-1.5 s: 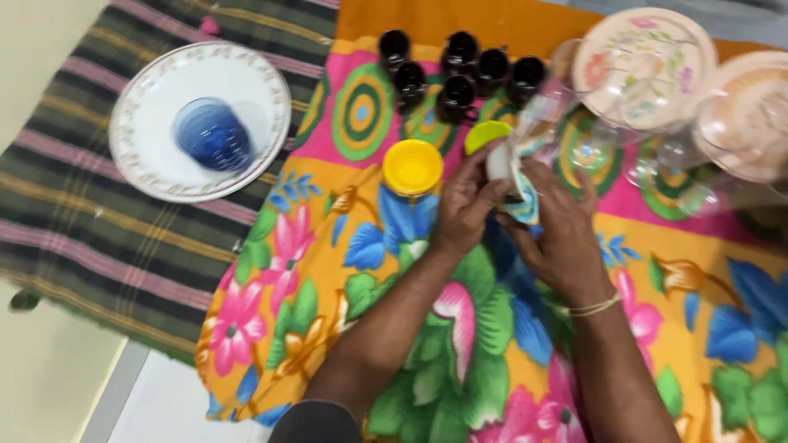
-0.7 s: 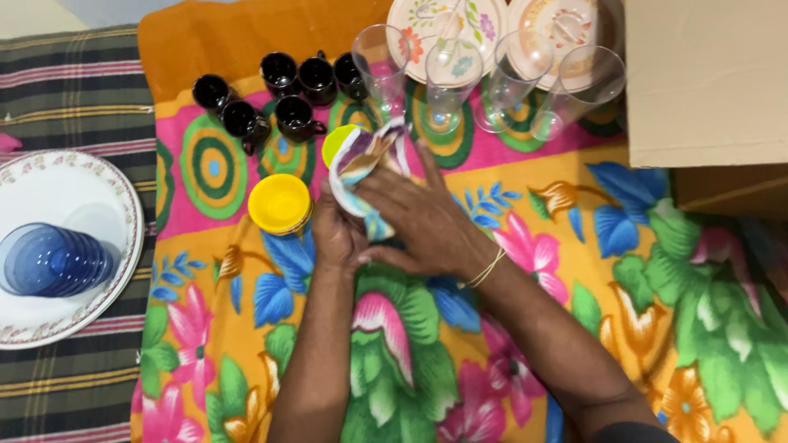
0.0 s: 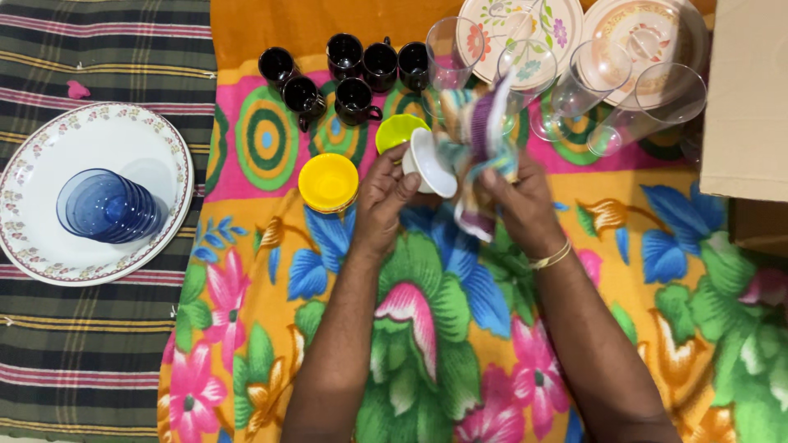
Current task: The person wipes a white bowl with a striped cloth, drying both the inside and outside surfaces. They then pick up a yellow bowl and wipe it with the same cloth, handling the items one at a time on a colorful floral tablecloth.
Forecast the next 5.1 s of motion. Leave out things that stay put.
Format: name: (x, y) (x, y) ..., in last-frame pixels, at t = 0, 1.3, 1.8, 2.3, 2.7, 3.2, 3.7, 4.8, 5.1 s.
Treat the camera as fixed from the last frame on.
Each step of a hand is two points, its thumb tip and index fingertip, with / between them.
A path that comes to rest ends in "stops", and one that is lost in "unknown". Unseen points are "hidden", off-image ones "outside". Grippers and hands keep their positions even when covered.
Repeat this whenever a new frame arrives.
small white bowl: (428, 164) hidden (420, 162) (426, 179) (431, 190) hidden hidden (400, 174) hidden
striped cloth: (480, 148) (485, 180) (487, 141) (448, 186) (456, 174) (416, 190) (415, 188) (429, 184) (412, 185)
left hand: (414, 175)/(415, 143) (475, 203)/(465, 165) (404, 161)/(420, 158) (472, 226)/(468, 209) (455, 194)/(459, 181) (456, 187)/(448, 152) (428, 181)/(410, 154) (423, 177)/(421, 162) (448, 203)/(450, 191)
right hand: (477, 176)/(466, 159) (495, 170)/(492, 148) (505, 142)/(501, 126) (453, 193)/(458, 160) (458, 189)/(468, 163) (436, 218)/(434, 177) (423, 215)/(423, 178) (443, 222)/(441, 168) (426, 230)/(427, 178)

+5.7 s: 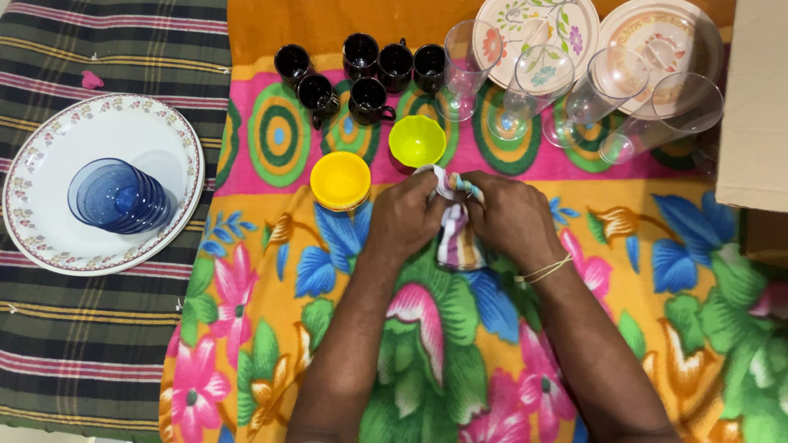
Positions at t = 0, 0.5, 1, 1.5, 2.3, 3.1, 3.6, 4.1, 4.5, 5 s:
striped cloth: (457, 219) (456, 179) (458, 180) (470, 234) (473, 225) (489, 248) (468, 181) (488, 202) (474, 193) (441, 189)
left hand: (442, 193)/(441, 184) (441, 173)/(434, 170) (448, 180)/(448, 180) (454, 222)/(443, 223) (455, 205)/(445, 215) (462, 221)/(447, 231) (442, 161)/(466, 182) (476, 196)/(484, 203) (461, 187)/(466, 172) (436, 173)/(453, 152)
right hand: (463, 198)/(465, 177) (467, 169)/(461, 169) (476, 180)/(478, 171) (473, 229)/(476, 205) (475, 211)/(473, 192) (482, 229)/(477, 211) (462, 187)/(473, 147) (505, 179)/(489, 173) (508, 161)/(498, 149) (452, 189)/(474, 141)

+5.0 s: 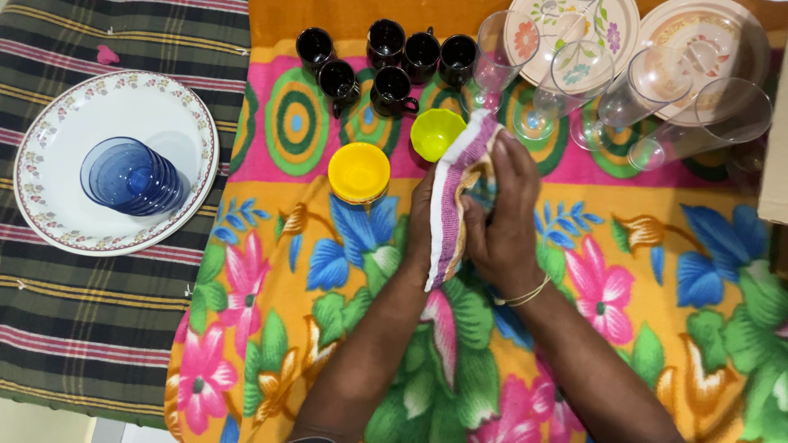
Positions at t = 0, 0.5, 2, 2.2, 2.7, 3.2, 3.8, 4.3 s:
striped cloth: (459, 191) (490, 217) (463, 231) (414, 238) (472, 221) (454, 187) (486, 223) (444, 180)
left hand: (453, 174)/(471, 153) (490, 212)/(506, 196) (439, 166)/(463, 196) (357, 163)/(398, 184) (467, 199)/(476, 189) (451, 190)/(453, 165) (481, 245)/(481, 211) (466, 210)/(444, 173)
right hand: (471, 192)/(497, 143) (543, 169)/(523, 181) (487, 181)/(473, 195) (443, 214)/(433, 204) (513, 169)/(489, 176) (455, 206)/(486, 154) (541, 171)/(516, 174) (467, 215)/(488, 150)

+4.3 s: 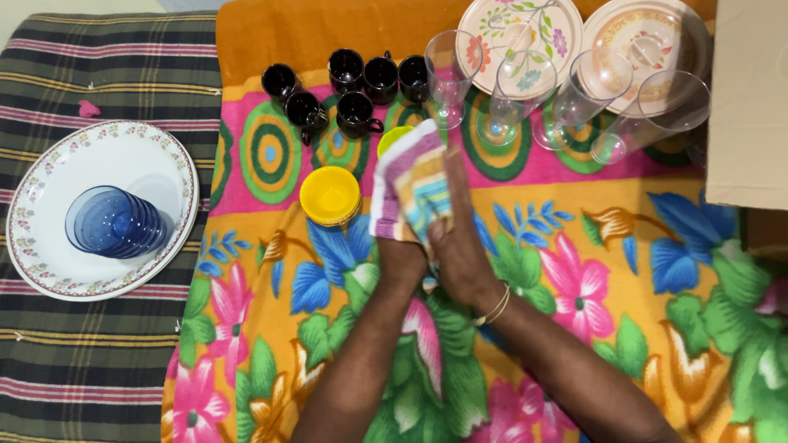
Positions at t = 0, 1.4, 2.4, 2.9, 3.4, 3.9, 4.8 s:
striped cloth: (412, 187) (437, 212) (414, 208) (398, 208) (457, 217) (463, 219) (417, 221)
left hand: (445, 214)/(421, 180) (454, 204)/(464, 164) (435, 203)/(440, 163) (425, 200)/(434, 165) (459, 198)/(468, 170) (444, 208)/(449, 185) (432, 185)/(445, 165)
right hand: (436, 219)/(453, 155) (478, 196)/(484, 132) (428, 251)/(419, 167) (429, 245)/(444, 157) (513, 165)/(491, 152) (548, 138)/(511, 170) (477, 177)/(455, 185)

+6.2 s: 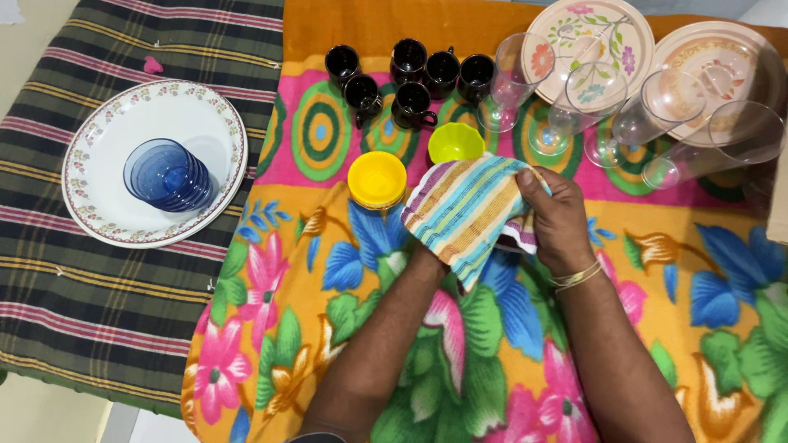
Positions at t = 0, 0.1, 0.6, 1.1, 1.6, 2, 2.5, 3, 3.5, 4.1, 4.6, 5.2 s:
small white bowl: hidden hidden hidden (527, 192) (487, 150) (493, 151) (502, 153) (514, 179) (484, 145) (478, 164) (474, 180) (482, 161)
striped cloth: (468, 212) (470, 205) (482, 195) (571, 180) (516, 132) (517, 147) (496, 229) (554, 174) (480, 238) (518, 180) (491, 228) (504, 192)
left hand: (466, 185)/(481, 171) (460, 186)/(474, 171) (496, 204)/(500, 172) (505, 202)/(520, 181) (481, 182)/(487, 162) (496, 212)/(504, 201) (485, 202)/(506, 175) (495, 220)/(516, 201) (475, 191)/(488, 166) (488, 207)/(495, 204) (440, 168)/(451, 155) (445, 172)/(469, 159)
right hand: (527, 172)/(509, 173) (524, 169)/(514, 162) (504, 192)/(521, 146) (557, 170)/(551, 167) (495, 204)/(517, 151) (493, 210)/(494, 155) (527, 174)/(498, 174) (546, 174)/(548, 147) (493, 191)/(473, 185) (521, 208)/(508, 180) (511, 198)/(513, 180) (505, 201)/(512, 181)

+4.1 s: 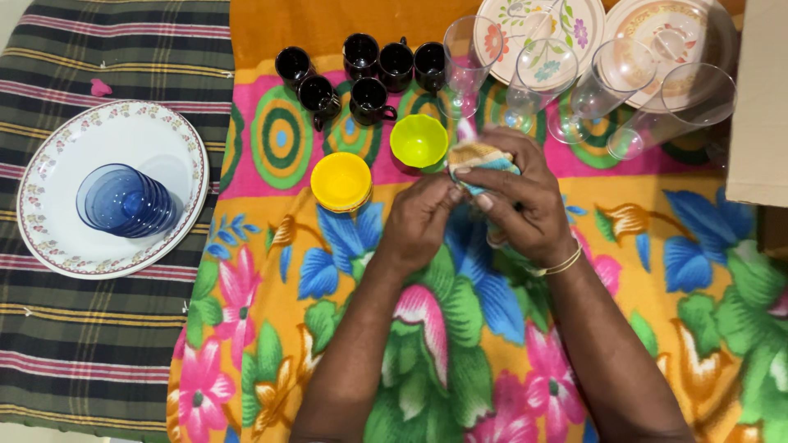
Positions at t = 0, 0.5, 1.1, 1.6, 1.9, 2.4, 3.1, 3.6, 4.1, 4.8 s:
small white bowl: (439, 153) (437, 169) (443, 149) (462, 199) (470, 189) (452, 163) (426, 149) (439, 138) (426, 140) (435, 138)
striped cloth: (480, 166) (461, 217) (468, 180) (472, 172) (491, 200) (503, 175) (467, 235) (455, 226) (448, 230) (470, 247)
small yellow bowl: (341, 181) (341, 181) (341, 181) (341, 181) (341, 181) (341, 181) (341, 181) (341, 181) (358, 185) (355, 160)
left hand: (455, 195)/(463, 191) (402, 161)/(413, 145) (407, 164)/(432, 147) (436, 179)/(464, 170) (469, 216)/(467, 158) (450, 199)/(443, 148) (394, 154)/(420, 149) (415, 162)/(390, 141) (408, 209)/(348, 148) (396, 181)/(333, 128)
right hand: (486, 194)/(470, 166) (478, 184)/(478, 164) (471, 189)/(475, 167) (470, 194)/(467, 162) (484, 175)/(483, 144) (517, 141)/(496, 130) (444, 215)/(454, 157) (444, 177)/(447, 154) (431, 182)/(438, 142) (454, 199)/(455, 178)

